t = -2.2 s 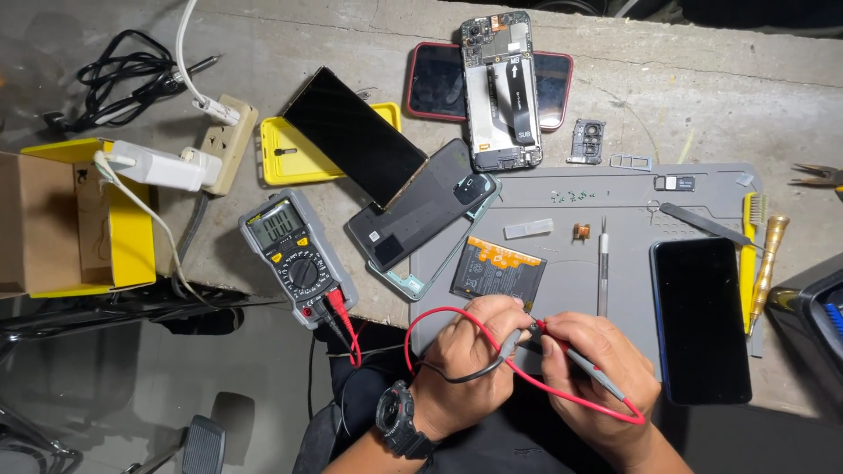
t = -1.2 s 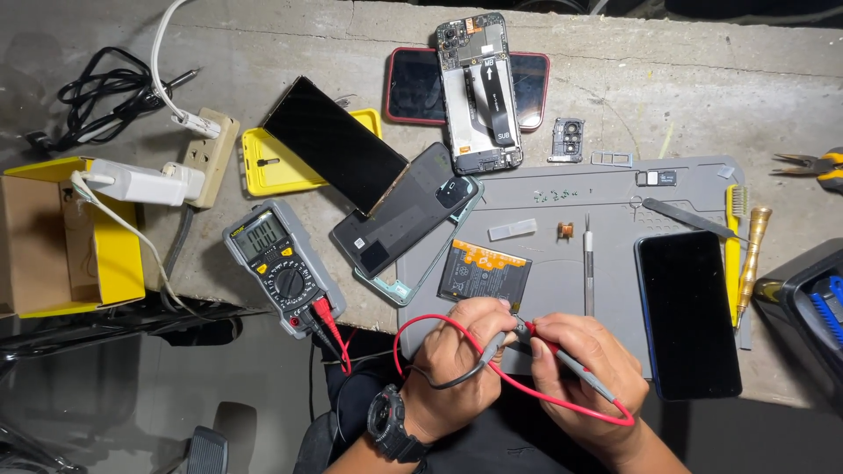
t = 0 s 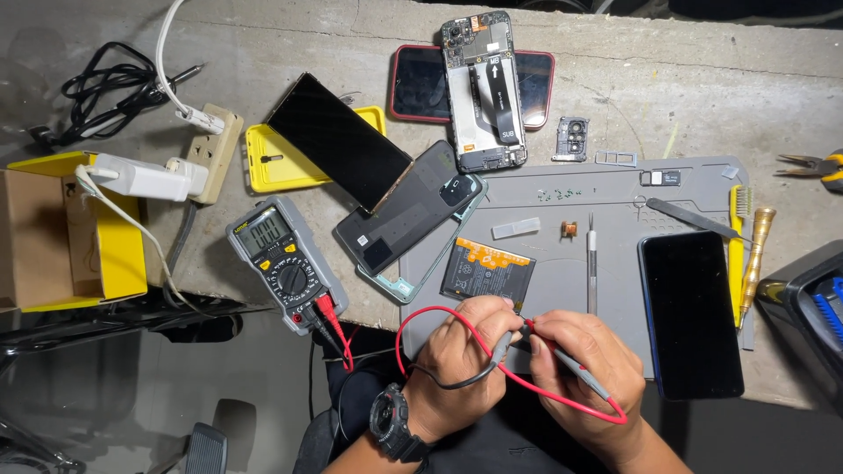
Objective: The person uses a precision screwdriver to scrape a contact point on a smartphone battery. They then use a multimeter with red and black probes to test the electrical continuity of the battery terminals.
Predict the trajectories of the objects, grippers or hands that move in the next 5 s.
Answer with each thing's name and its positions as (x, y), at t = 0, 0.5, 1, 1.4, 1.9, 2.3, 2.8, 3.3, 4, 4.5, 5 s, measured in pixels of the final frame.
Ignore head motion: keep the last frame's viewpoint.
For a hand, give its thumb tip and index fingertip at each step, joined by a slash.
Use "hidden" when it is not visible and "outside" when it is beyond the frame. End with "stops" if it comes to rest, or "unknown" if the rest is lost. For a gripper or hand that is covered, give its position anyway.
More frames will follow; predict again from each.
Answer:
red multimeter probe: (566, 361) (566, 361) (565, 360) (556, 408) (491, 425) (470, 427) (388, 347) (474, 324) (494, 330) (496, 344) (497, 346)
black multimeter probe: (503, 344) (503, 344) (501, 343) (510, 361) (514, 395) (542, 365) (566, 369) (576, 360) stops
left hand: (501, 330)/(516, 320) (506, 330)/(517, 321) (501, 331)/(516, 317) (516, 361)/(529, 331) (508, 420)/(526, 360) (491, 433)/(522, 404) (431, 357)/(430, 347) (500, 325)/(496, 314) (509, 325)/(509, 316) (498, 333)/(514, 325) (495, 335)/(515, 328)
right hand: (537, 336)/(538, 331) (536, 335)/(537, 330) (534, 335)/(535, 330) (532, 397)/(536, 370) (523, 392)/(535, 371) (552, 361)/(548, 353) (548, 357)/(557, 357) (548, 347)/(555, 341) stops

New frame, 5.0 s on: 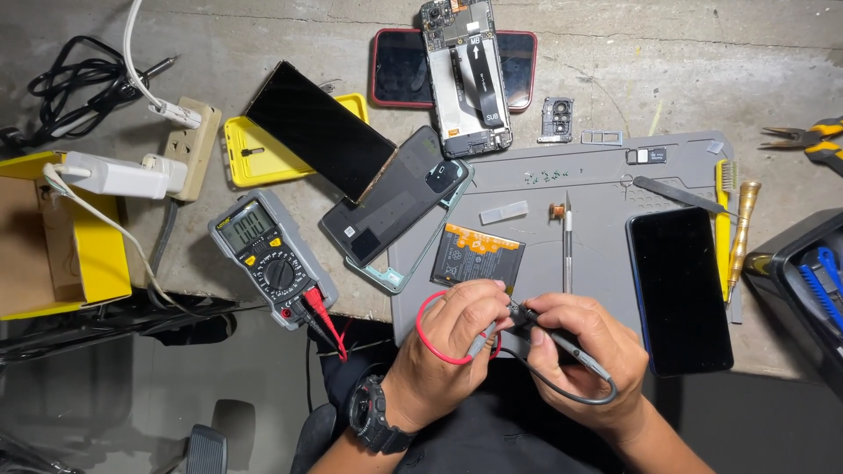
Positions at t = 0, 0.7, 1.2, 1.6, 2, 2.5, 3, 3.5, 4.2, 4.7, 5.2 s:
red multimeter probe: (487, 330) (486, 334) (484, 336) (484, 336) (480, 336) (483, 334) (511, 384) (543, 452) outside outside outside
black multimeter probe: (561, 341) (559, 341) (559, 340) (561, 342) (562, 341) (558, 341) (568, 350) (538, 444) outside (531, 471) outside
left hand: (485, 320)/(505, 312) (481, 320)/(503, 311) (475, 322)/(503, 317) (472, 323)/(502, 316) (481, 317)/(499, 317) (480, 319)/(501, 314) (509, 353)/(518, 350) (535, 417)/(532, 396) (512, 418)/(515, 397) outside (376, 332)/(322, 285)
right hand: (537, 324)/(543, 321) (536, 324)/(541, 321) (535, 325)/(540, 322) (534, 324)/(541, 322) (538, 324)/(543, 323) (535, 325)/(540, 321) (548, 340)/(557, 330) (516, 454)/(540, 394) outside/(514, 462) outside/(499, 458) outside

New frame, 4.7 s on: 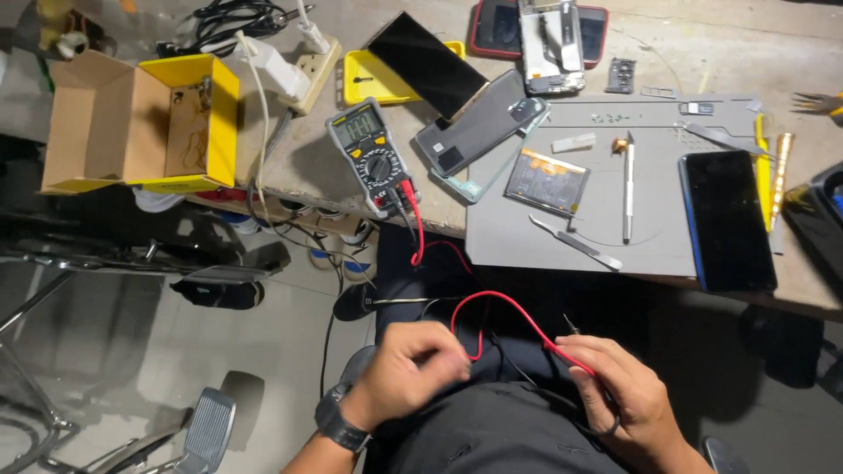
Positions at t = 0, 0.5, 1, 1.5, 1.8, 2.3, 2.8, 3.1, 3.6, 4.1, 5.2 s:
red multimeter probe: (580, 365) (521, 352) (520, 382) (513, 390) (513, 372) (509, 397) (558, 408) (573, 442) (551, 374) (561, 284) (649, 164)
black multimeter probe: (591, 361) (529, 343) (523, 370) (517, 375) (523, 361) (514, 381) (576, 389) (600, 412) (616, 365) (608, 279) (688, 168)
left hand: (464, 354)/(464, 374) (430, 271)/(381, 229) (441, 296)/(411, 251) (413, 227)/(411, 232) (400, 235)/(409, 226) (428, 310)/(398, 245) (433, 339)/(409, 287) (479, 404)/(478, 378) (551, 355)/(555, 344) (555, 282)/(569, 288) (658, 175)/(675, 165)
right hand: (574, 369)/(559, 352) (515, 364)/(499, 348) (510, 386)/(497, 376) (505, 391)/(490, 374) (510, 376)/(494, 355) (495, 399)/(486, 372) (543, 388)/(532, 366) (565, 401)/(551, 375) (566, 359)/(567, 354) (566, 277)/(569, 241) (631, 195)/(634, 176)

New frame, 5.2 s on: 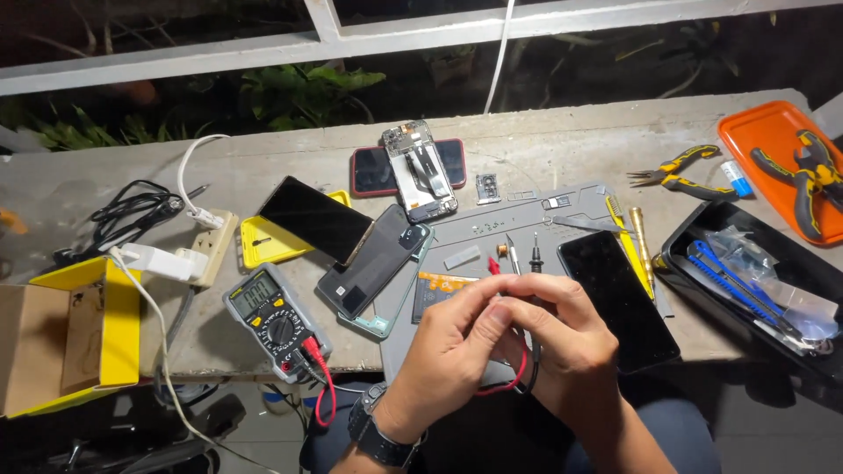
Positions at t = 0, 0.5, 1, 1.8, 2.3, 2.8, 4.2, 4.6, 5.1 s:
red multimeter probe: (502, 292) (437, 286) (431, 277) (461, 268) (439, 264) (446, 264) (456, 265) stops
black multimeter probe: (536, 287) (568, 297) (552, 293) (467, 297) (449, 297) (457, 301) (472, 298) stops
silver precision craft knife: (514, 259) (514, 259) (514, 259) (514, 259) (514, 259) (526, 274) (558, 273) stops
left hand: (507, 306)/(527, 284) (420, 303)/(444, 298) (440, 294)/(442, 295) (446, 290)/(468, 280) (435, 284)/(450, 278) (446, 295)/(460, 287) (463, 297)/(472, 287) stops
right hand: (498, 322)/(495, 304) (560, 303)/(548, 293) (538, 297)/(531, 287) (489, 340)/(459, 303) (519, 301)/(516, 285) (532, 300)/(533, 278) (495, 313)/(485, 305) stops

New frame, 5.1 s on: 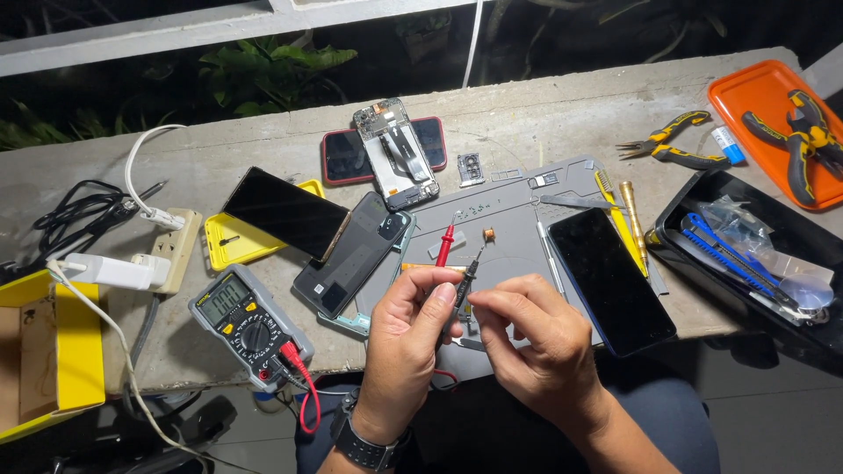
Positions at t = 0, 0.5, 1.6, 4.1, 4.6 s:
red multimeter probe: (443, 255) (443, 256) (443, 256) (515, 270) (511, 271)
black multimeter probe: (461, 290) (462, 289) (463, 290) (502, 277) (500, 279)
right hand: (485, 305)/(474, 299) (482, 306)/(470, 300) (484, 308)/(472, 301) (504, 293)/(489, 271) (499, 296)/(485, 270)

